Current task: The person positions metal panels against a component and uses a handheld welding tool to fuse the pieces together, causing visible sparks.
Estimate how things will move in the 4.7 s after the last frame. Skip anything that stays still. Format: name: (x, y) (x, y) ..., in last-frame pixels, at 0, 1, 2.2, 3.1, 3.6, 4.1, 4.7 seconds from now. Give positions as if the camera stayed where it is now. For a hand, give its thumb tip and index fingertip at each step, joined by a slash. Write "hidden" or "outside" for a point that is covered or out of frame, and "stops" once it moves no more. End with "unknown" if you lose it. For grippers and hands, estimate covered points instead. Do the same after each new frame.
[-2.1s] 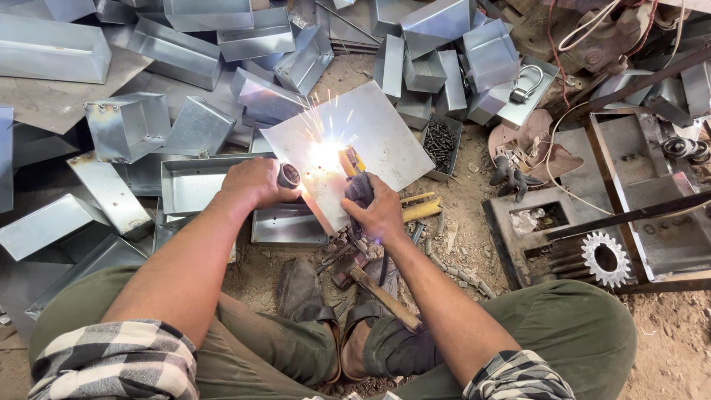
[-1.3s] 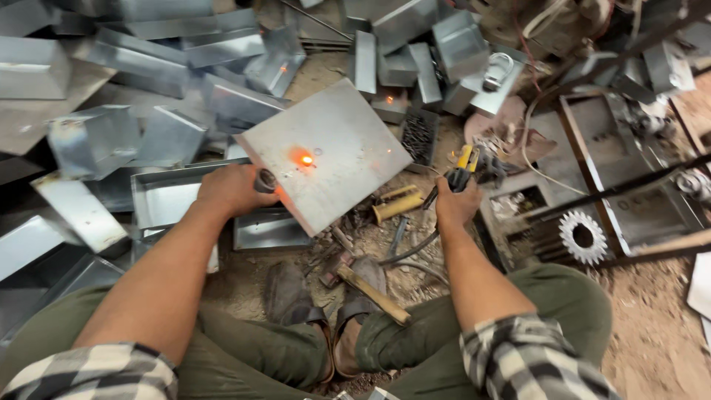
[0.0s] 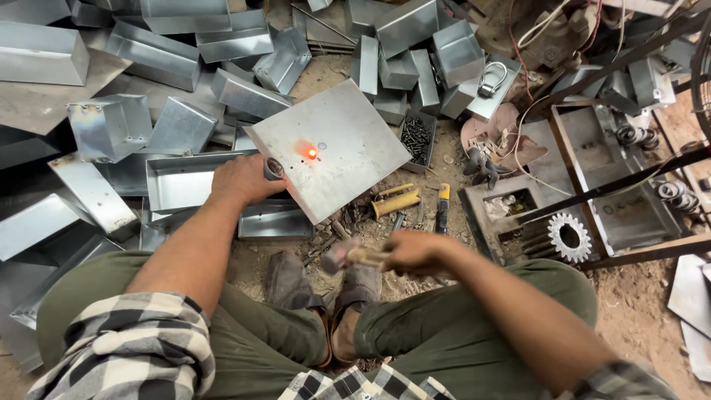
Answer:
wooden-handled hammer: (361, 256) (453, 67) (542, 90) (597, 65) (380, 125) (580, 73) (431, 81)
left hand: (288, 186)/(268, 170) (293, 188)/(269, 175) (293, 189)/(274, 178) (299, 192)/(276, 186) (300, 191)/(276, 180) (296, 193)/(271, 184) (296, 189)/(279, 177)
right hand: (376, 266)/(385, 270) (445, 115)/(427, 124) (433, 104)/(426, 117) (464, 110)/(455, 127) (388, 153)/(387, 180) (427, 121)/(425, 140) (433, 115)/(422, 144)

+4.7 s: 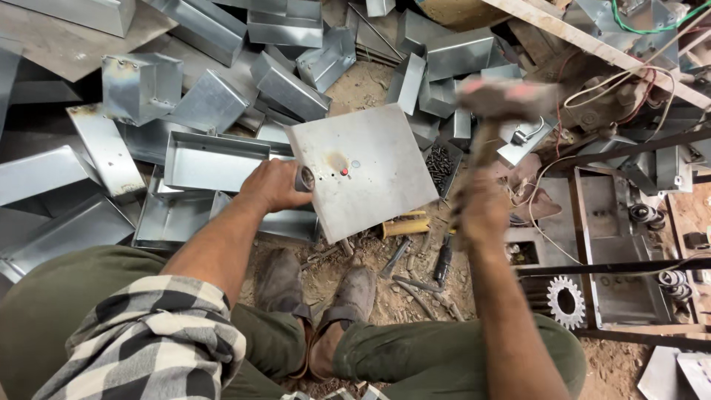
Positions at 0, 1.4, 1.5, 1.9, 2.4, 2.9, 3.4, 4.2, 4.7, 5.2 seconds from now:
square metal plate with pipe socket: (361, 171) (361, 169) (364, 168) (370, 172) (360, 171) (367, 177) (361, 171) (370, 184) (362, 173) (368, 174)
wooden-handled hammer: (489, 133) (660, 199) (561, 193) (372, 181) (658, 170) (607, 192) (458, 139) (394, 176) (464, 151) (650, 200)
left hand: (317, 197)/(302, 179) (312, 195)/(296, 180) (310, 193)/(292, 180) (309, 201)/(299, 159) (306, 188)/(291, 172) (308, 191)/(292, 178) (305, 188)/(291, 175) (324, 197)/(311, 172) (307, 189)/(293, 171) (309, 192)/(292, 175)
right hand: (482, 168)/(460, 191) (574, 180)/(546, 188) (529, 176)/(508, 186) (380, 209)/(394, 221) (638, 167)/(600, 184) (413, 182)/(420, 197) (443, 183)/(433, 206) (392, 213)/(399, 226) (441, 187)/(434, 200) (639, 197)/(577, 197)

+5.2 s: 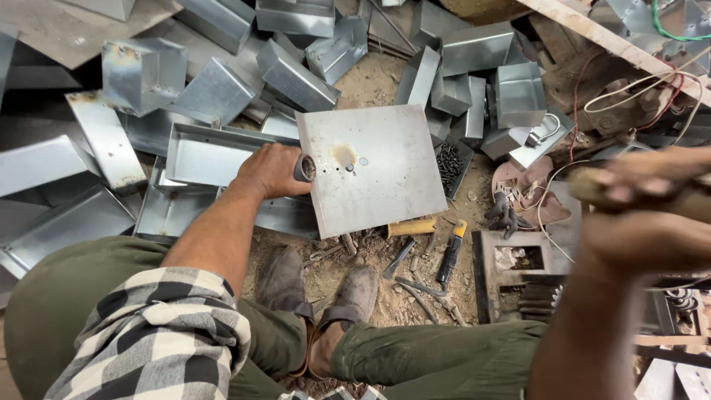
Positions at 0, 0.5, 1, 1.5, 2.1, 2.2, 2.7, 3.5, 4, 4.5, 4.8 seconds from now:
square metal plate with pipe socket: (371, 170) (365, 170) (362, 162) (366, 165) (350, 167) (353, 168) (356, 161) (364, 159) (365, 167) (365, 167) (355, 161)
wooden-handled hammer: (655, 191) (420, 154) (447, 150) (662, 184) (410, 170) (417, 180) (350, 263) (360, 284) stops
left hand: (312, 187)/(295, 171) (314, 185)/(302, 160) (305, 178)/(290, 156) (308, 182)/(291, 159) (298, 181)/(282, 160) (298, 181)/(281, 161) (299, 182)/(280, 153) (321, 184)/(299, 152) (302, 206)/(286, 168) (311, 229)/(297, 198) (300, 206)/(294, 175)
right hand: (644, 190)/(581, 191) (412, 189)/(415, 213) (438, 184)/(437, 211) (610, 173)/(566, 175) (407, 203)/(408, 214) (429, 209)/(432, 225) (379, 275)/(392, 268) (423, 236)/(426, 228) (443, 187)/(445, 179) (431, 179)/(433, 175) (440, 168)/(447, 163)

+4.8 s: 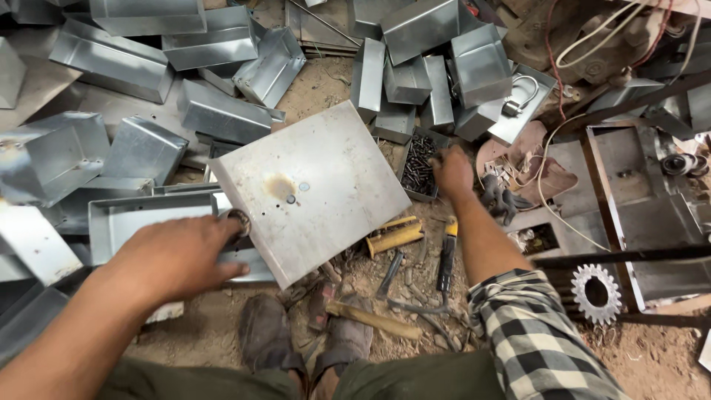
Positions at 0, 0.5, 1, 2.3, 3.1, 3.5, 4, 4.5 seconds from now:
square metal plate with pipe socket: (310, 191) (313, 184) (322, 180) (362, 179) (363, 162) (353, 148) stops
small dark rivet: hidden (449, 163) hidden hidden hidden (308, 230) (306, 199) (308, 193)
left hand: (240, 269)/(234, 229) (244, 237)/(223, 189) (255, 229)/(235, 190) (257, 213)/(246, 222) (252, 197)/(237, 213) (237, 187)/(232, 209) stops
right hand: (431, 162)/(438, 155) (461, 147)/(457, 153) (392, 242)/(388, 243) (429, 161)/(425, 180) (327, 236)/(352, 215) (306, 234)/(311, 228) (315, 207)/(315, 196) (314, 201)/(316, 193)

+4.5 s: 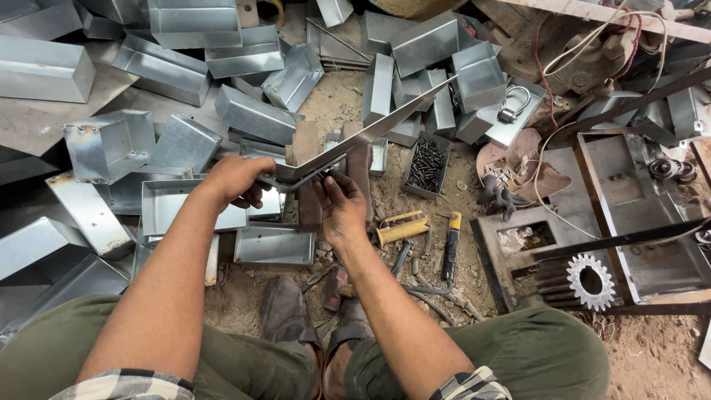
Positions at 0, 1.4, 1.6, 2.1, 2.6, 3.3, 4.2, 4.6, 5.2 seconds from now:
square metal plate with pipe socket: (362, 136) (351, 170) (349, 174) (348, 173) (345, 174) (340, 170) (329, 168) (333, 175) (329, 179)
left hand: (274, 165)/(267, 182) (288, 189)/(269, 178) (287, 194)/(268, 185) (286, 198)/(266, 185) (282, 203)/(267, 191) (285, 199)/(266, 182) (285, 217)/(256, 201) (286, 221)/(257, 204) (276, 226)/(252, 208)
right hand: (331, 180)/(331, 174) (317, 203)/(306, 212) (305, 203)/(301, 209) (308, 208)/(301, 214) (317, 209)/(292, 198) (267, 305)/(267, 299) (434, 191)/(439, 179) (433, 183)/(438, 175) (438, 180)/(441, 178)

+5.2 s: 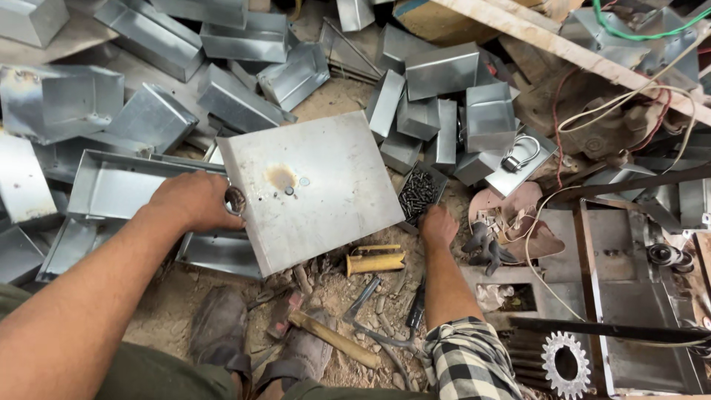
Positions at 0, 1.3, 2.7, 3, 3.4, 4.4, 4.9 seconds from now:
yellow and black welding electrode holder: (418, 306) (418, 306) (418, 306) (429, 313) (446, 287) (286, 323) (295, 319)
left hand: (240, 227)/(220, 201) (247, 221)/(235, 186) (244, 221)/(229, 179) (245, 219)/(226, 177) (245, 216)/(223, 170) (318, 187)/(311, 191) (319, 214)/(319, 211)
right hand: (426, 217)/(429, 215) (302, 188)/(303, 182) (418, 279)/(423, 287) (441, 266)/(433, 279) (463, 237)/(451, 241) (366, 276)/(369, 225) (349, 263)/(367, 234)

